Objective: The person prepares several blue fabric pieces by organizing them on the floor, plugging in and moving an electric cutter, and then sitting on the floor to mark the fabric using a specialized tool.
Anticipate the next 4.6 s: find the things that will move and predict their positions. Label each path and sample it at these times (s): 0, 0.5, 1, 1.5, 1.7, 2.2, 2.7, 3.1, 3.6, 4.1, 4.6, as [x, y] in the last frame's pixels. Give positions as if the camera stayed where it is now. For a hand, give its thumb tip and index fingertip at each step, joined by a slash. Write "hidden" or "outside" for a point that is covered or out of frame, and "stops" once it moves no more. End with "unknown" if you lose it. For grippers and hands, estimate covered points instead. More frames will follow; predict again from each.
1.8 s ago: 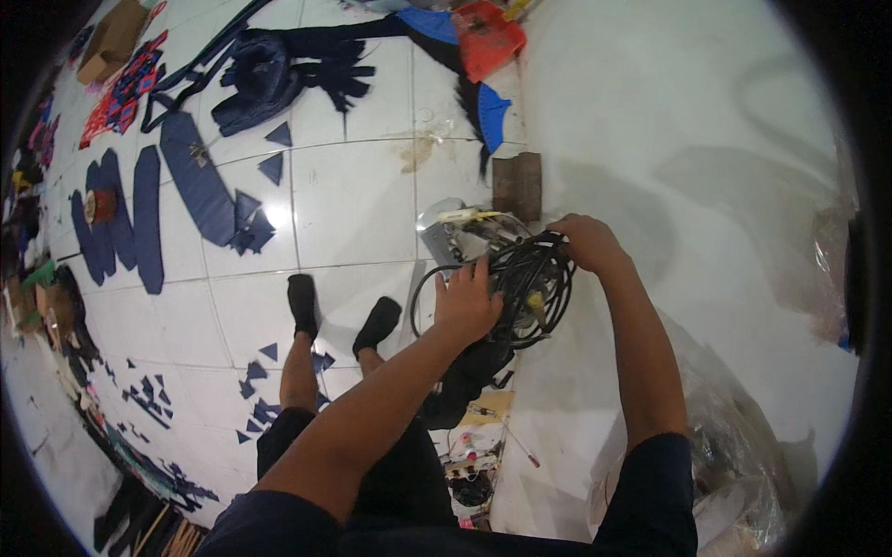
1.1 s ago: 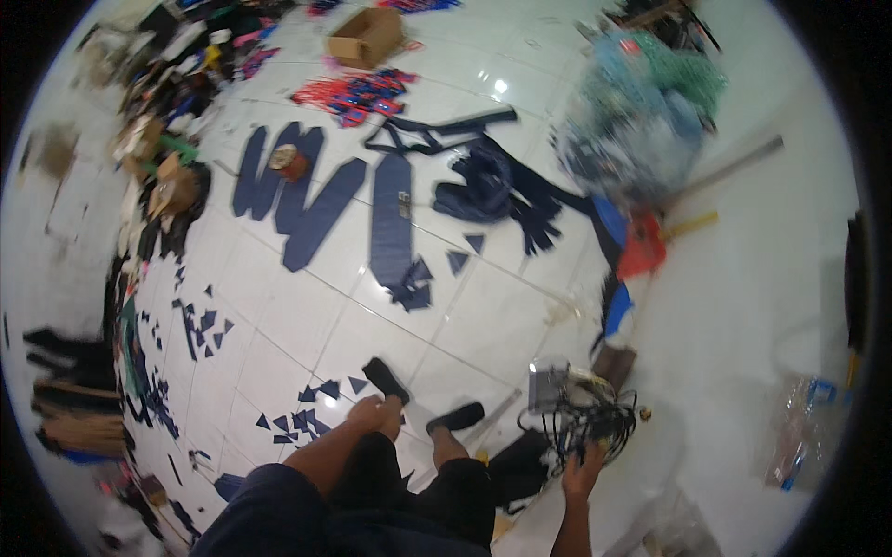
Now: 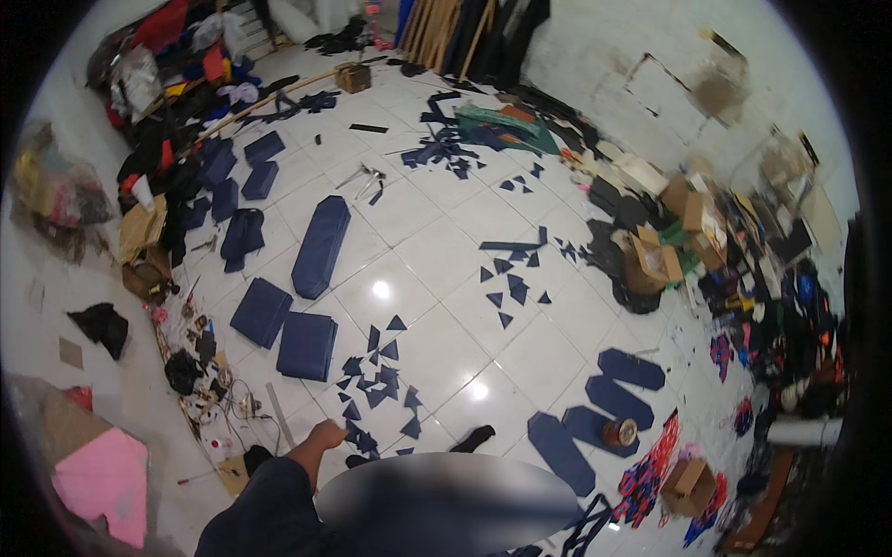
left hand: [347, 435]/[335, 434] [418, 357]/[408, 357] [384, 364]/[372, 375] [427, 236]/[421, 248] [451, 326]/[452, 339] [529, 314]/[535, 322] [509, 385]/[511, 385] [514, 378]/[518, 374] [460, 398]/[465, 391] [508, 424]/[509, 412] [478, 421]/[478, 409]
right hand: [519, 554]/[515, 556] [622, 411]/[624, 415] [554, 279]/[553, 283] [574, 229]/[575, 232] [540, 142]/[542, 144] [366, 180]/[364, 183] [347, 254]/[348, 253] [351, 233]/[354, 230] [248, 343]/[250, 338] [276, 445]/[275, 441] [249, 442]/[250, 436]

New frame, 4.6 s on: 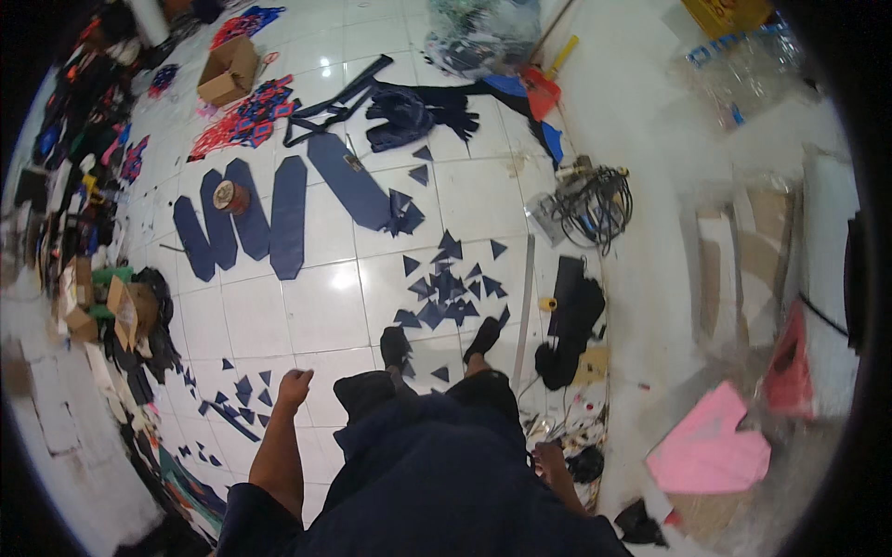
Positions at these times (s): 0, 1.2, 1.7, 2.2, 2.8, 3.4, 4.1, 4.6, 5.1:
long octagonal blue fabric stack: [348, 181] [348, 181] [348, 181] [348, 181] [348, 181] [363, 191] [351, 233] [316, 316] [338, 334]
metal fabric clamp with long handle: [353, 160] [353, 160] [353, 160] [353, 160] [353, 160] [353, 160] [353, 160] [353, 160] [371, 313]
left hand: [313, 371]/[309, 377] [341, 393]/[340, 395] [259, 362]/[263, 365] [218, 316]/[221, 308] [179, 319]/[179, 323] [362, 202]/[364, 195] [345, 245]/[343, 238] [317, 361]/[316, 362] [328, 269]/[331, 252]
right hand: [539, 445]/[535, 446] [532, 362]/[533, 359] [356, 293]/[364, 290] [265, 282]/[277, 277] [194, 381]/[197, 374] [290, 339]/[301, 338] [292, 348]/[304, 343] [299, 355]/[308, 356] [347, 321]/[362, 325]

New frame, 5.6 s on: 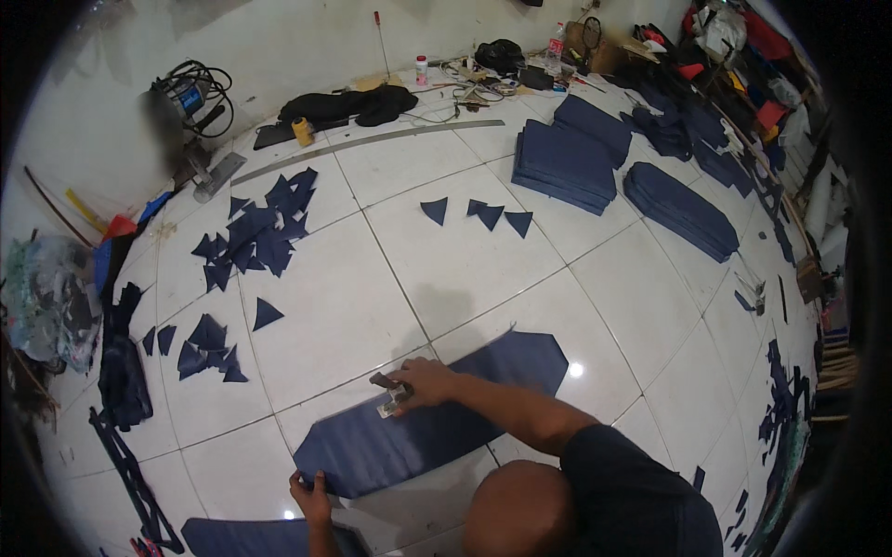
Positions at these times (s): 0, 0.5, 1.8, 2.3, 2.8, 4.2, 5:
long octagonal blue fabric stack: [258, 539] [258, 539] [258, 539] [258, 539] [275, 541] [356, 517] [351, 517]
metal fabric clamp with long handle: [392, 395] [409, 290] [402, 151] stops
small bunch of blue triangular scraps: [481, 214] [481, 214] [252, 306] [218, 321] stops
left hand: [320, 474]/[303, 469] [383, 405]/[354, 394] [389, 405]/[359, 395] [332, 446]/[315, 426] [309, 536]/[296, 514] [248, 535]/[247, 531] [243, 537]/[242, 530]
right hand: [397, 411]/[393, 385] [403, 289]/[412, 296] [267, 319]/[265, 293] [468, 392]/[467, 392] [460, 526]/[452, 513] [453, 501]/[458, 470] [444, 496]/[451, 470]

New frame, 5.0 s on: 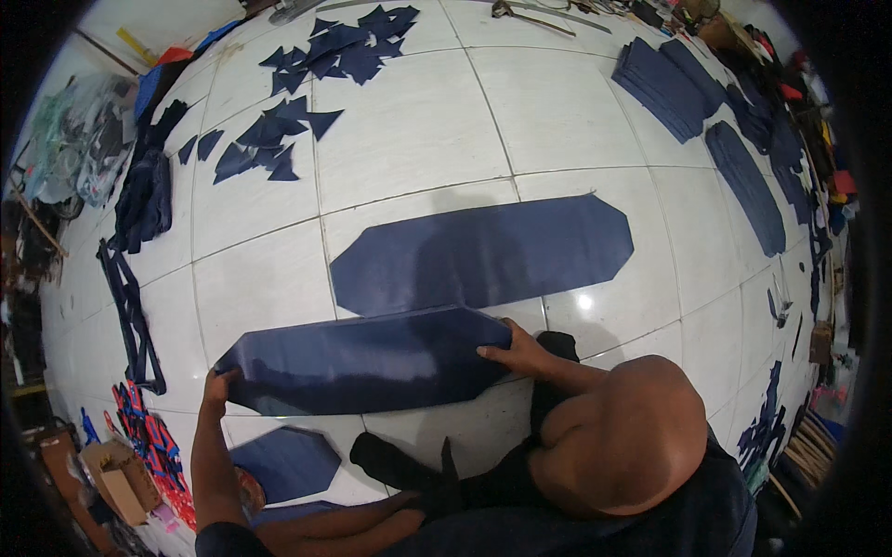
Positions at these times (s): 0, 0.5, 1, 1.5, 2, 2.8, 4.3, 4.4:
long octagonal blue fabric stack: [362, 362] [419, 342] [500, 253] [494, 260] [490, 260] [475, 257] stops
rusty red tin can: [247, 492] [247, 492] [247, 492] [247, 492] [247, 492] [247, 492] [226, 495] [226, 495]
left hand: [236, 372]/[237, 364] [230, 369]/[227, 354] [333, 258]/[333, 258] [343, 273]/[343, 268] [341, 272]/[341, 266] [283, 320]/[275, 309] [214, 473]/[193, 470] [209, 484]/[191, 486]
right hand: [482, 349]/[492, 325] [587, 312]/[588, 280] [643, 222]/[643, 210] [621, 227]/[614, 229] [619, 226]/[617, 231] [644, 221]/[652, 214] [328, 449]/[331, 423] [328, 448]/[333, 424]

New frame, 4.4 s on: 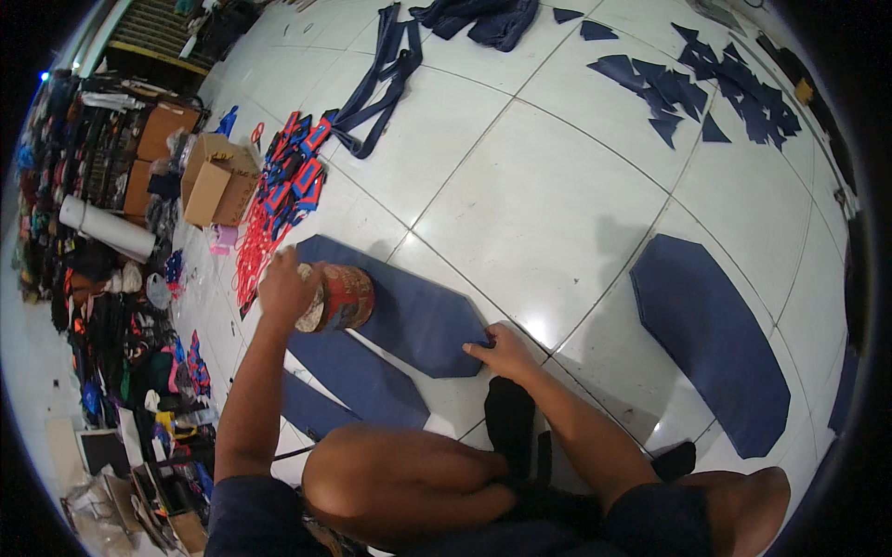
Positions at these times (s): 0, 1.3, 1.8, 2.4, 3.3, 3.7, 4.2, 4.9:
long octagonal blue fabric stack: [401, 311] [394, 307] [370, 308] [666, 303] [737, 355] [748, 367] [743, 358] [705, 347]
long octagonal blue fabric stack: [362, 379] [362, 379] [362, 379] [362, 379] [362, 379] hidden hidden [337, 367]
rusty red tin can: [333, 297] [533, 130] stops
left hand: [327, 272]/[301, 256] [492, 159]/[468, 146] [402, 368]/[428, 378] [441, 296]/[449, 281] [641, 298]/[638, 276] [641, 302]/[641, 276] [609, 291]/[605, 280] [382, 394]/[402, 367]
right hand: [469, 350]/[488, 334] [454, 365]/[476, 344] [458, 345]/[470, 323] [798, 350]/[800, 305] [770, 435]/[768, 427] [771, 435]/[767, 431] [770, 429]/[776, 435] [758, 390]/[758, 372]

